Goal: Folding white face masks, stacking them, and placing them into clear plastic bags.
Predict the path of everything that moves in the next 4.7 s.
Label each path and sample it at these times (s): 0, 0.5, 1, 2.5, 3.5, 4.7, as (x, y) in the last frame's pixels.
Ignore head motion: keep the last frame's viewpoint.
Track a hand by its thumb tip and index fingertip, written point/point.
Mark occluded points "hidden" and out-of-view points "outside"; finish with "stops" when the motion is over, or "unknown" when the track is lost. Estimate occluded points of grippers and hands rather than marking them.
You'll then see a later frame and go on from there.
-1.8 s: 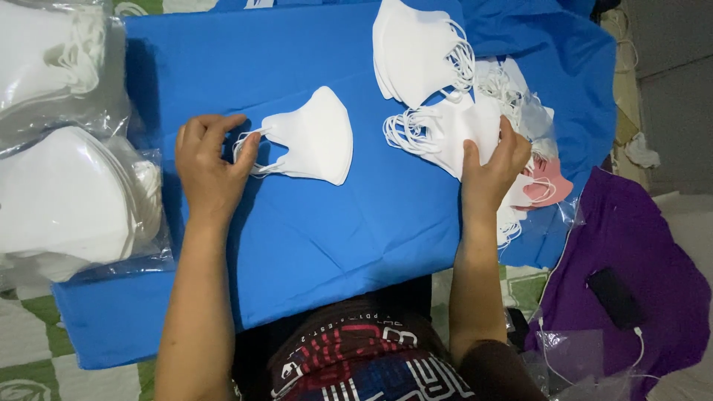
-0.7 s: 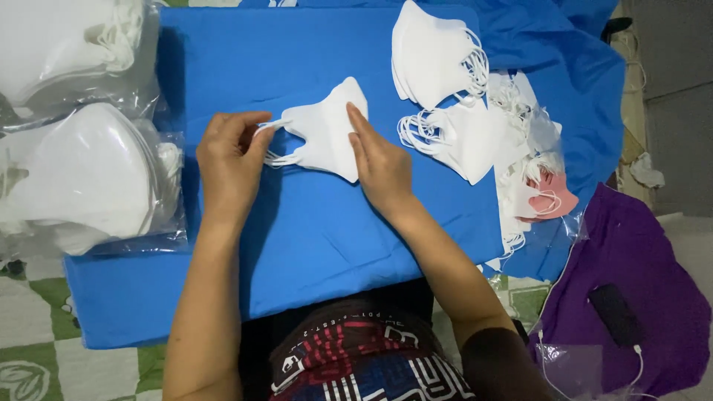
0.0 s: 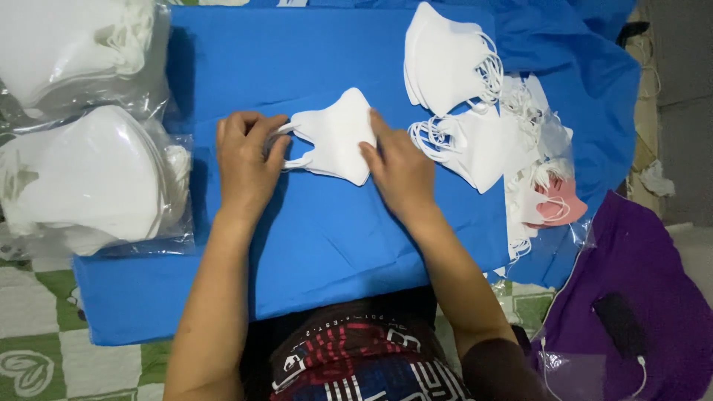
white face mask: (477, 147) (494, 147) (498, 145) (338, 136) (348, 136) (348, 136)
white face mask: hidden hidden hidden (474, 145) (477, 145) (444, 176)
left hand: (287, 139)/(284, 122) (294, 132)/(284, 113) (295, 130)/(284, 111) (283, 135)/(281, 117) (297, 125)/(283, 109) (374, 224)/(346, 108)
right hand: (361, 145)/(372, 114) (494, 166)/(532, 152) (505, 164)/(539, 141) (360, 144)/(366, 110) (474, 151)/(508, 137) (486, 184)/(493, 169)

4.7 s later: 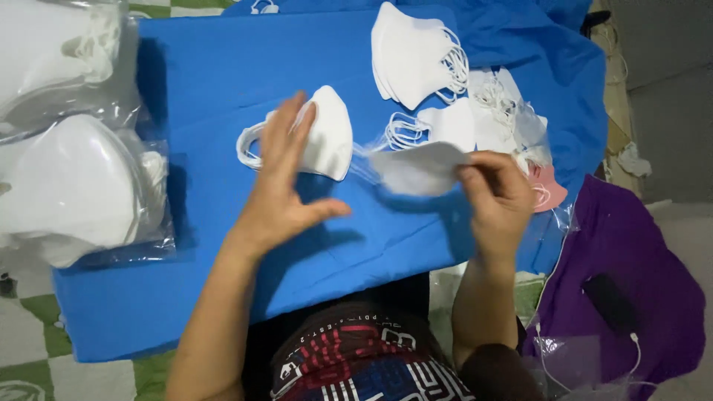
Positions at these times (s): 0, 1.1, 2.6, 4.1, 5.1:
white face mask: (421, 168) (319, 136) (322, 140) hidden hidden
white face mask: (451, 124) (451, 124) (455, 161) (312, 140) (278, 147)
left hand: (354, 221)/(318, 108) (261, 135)/(254, 123) (294, 157)/(264, 108) (254, 147)/(253, 128) (262, 137)/(246, 121)
right hand: (464, 174)/(470, 158) (352, 133)/(342, 110) (485, 164)/(491, 162) (348, 133)/(332, 114) (454, 153)/(491, 131)

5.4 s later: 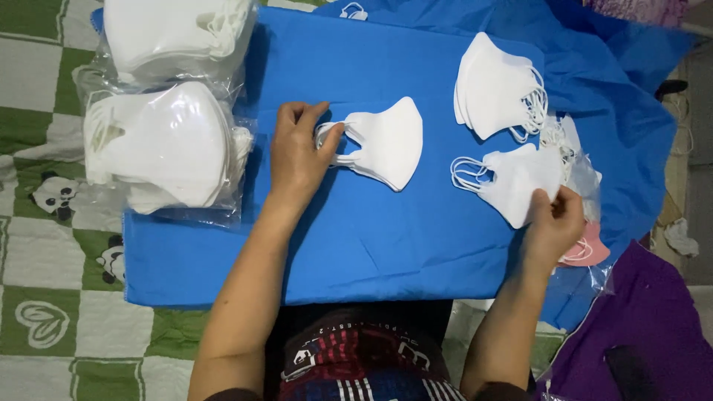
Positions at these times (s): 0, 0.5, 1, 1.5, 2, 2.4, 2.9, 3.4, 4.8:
white face mask: (524, 182) (480, 194) (481, 189) (388, 141) (385, 139) (399, 140) (399, 140) (399, 140) hidden
white face mask: hidden hidden hidden (511, 179) (511, 179) (511, 179) (511, 180) (511, 199) (400, 144)
left hand: (339, 127)/(324, 107) (417, 194)/(418, 152) (400, 184)/(403, 176) (331, 131)/(327, 119) (321, 129)/(324, 117) (334, 135)/(321, 112) (325, 118)/(310, 99) (404, 161)/(403, 116) (327, 132)/(332, 119)
right hand: (538, 192)/(552, 187) (508, 207)/(555, 182) (508, 204)/(537, 184) (416, 146)/(421, 120) (401, 145)/(409, 120) (423, 158)/(431, 135) (512, 187)/(540, 178) (537, 201)/(552, 199) (404, 141)/(400, 125)

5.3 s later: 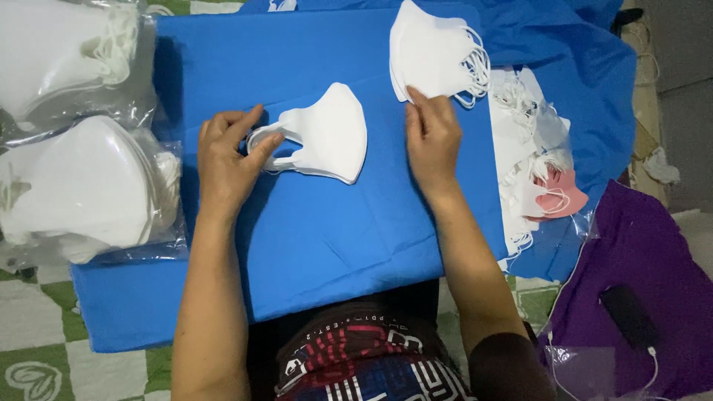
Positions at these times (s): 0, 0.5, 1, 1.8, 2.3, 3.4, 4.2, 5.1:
white face mask: (432, 52) (432, 52) (438, 48) (533, 52) (355, 145) (328, 133) stops
left hand: (283, 138)/(262, 109) (276, 123)/(259, 106) (279, 123)/(262, 110) (277, 124)/(253, 97) (293, 146)/(290, 119) (269, 144)/(270, 123) (279, 136)/(261, 117) (279, 134)/(262, 117)
right hand: (411, 105)/(407, 90) (408, 94)/(422, 72) (428, 87)/(428, 77) (537, 87)/(541, 44) (393, 148)/(389, 123) (348, 140)/(345, 116) (415, 82)/(423, 70) (441, 72)/(426, 16)

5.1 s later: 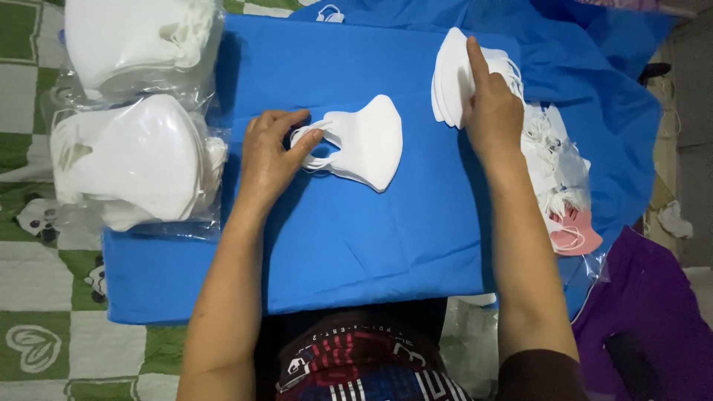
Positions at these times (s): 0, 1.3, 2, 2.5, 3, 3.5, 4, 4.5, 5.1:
white face mask: (472, 74) (376, 146) (366, 138) (369, 141) (369, 141) (369, 141) (369, 141) (369, 141) hidden
white face mask: hidden (470, 71) (470, 71) (470, 71) (470, 71) (470, 71) (481, 68) (494, 133) (371, 139)
left hand: (322, 134)/(306, 117) (325, 129)/(326, 116) (314, 134)/(311, 114) (316, 136)/(313, 115) (327, 132)/(308, 108) (324, 130)/(307, 110) (326, 131)/(309, 111) (345, 140)/(321, 81) (309, 130)/(309, 107)
right hand: (478, 94)/(473, 41) (408, 151)/(409, 126) (393, 140)/(396, 113) (405, 135)/(415, 111) (440, 109)/(461, 93) (456, 108)/(462, 96) (480, 85)/(484, 78) (511, 163)/(593, 120) (403, 146)/(410, 114)

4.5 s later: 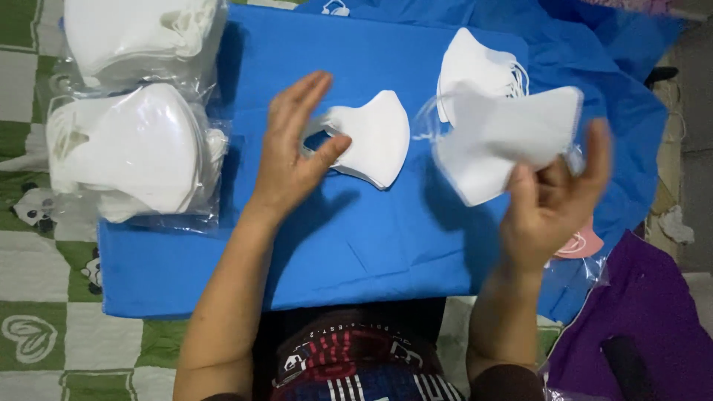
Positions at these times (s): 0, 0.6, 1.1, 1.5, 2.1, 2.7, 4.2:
white face mask: (504, 139) (378, 140) (368, 136) (369, 138) (375, 138) (375, 138) hidden
white face mask: (475, 63) (475, 63) (475, 63) (475, 63) (475, 63) (491, 72) (376, 131)
left hand: (353, 140)/(331, 81) (316, 129)/(317, 106) (314, 131)/(316, 113) (315, 136)/(316, 118) (327, 131)/(309, 110) (329, 129)/(311, 108) (316, 126)/(319, 105)
right hand: (518, 170)/(603, 130) (410, 148)/(418, 117) (399, 144)/(401, 119) (397, 146)/(395, 125) (442, 107)/(456, 96) (465, 83)/(477, 56) (404, 136)/(397, 113)

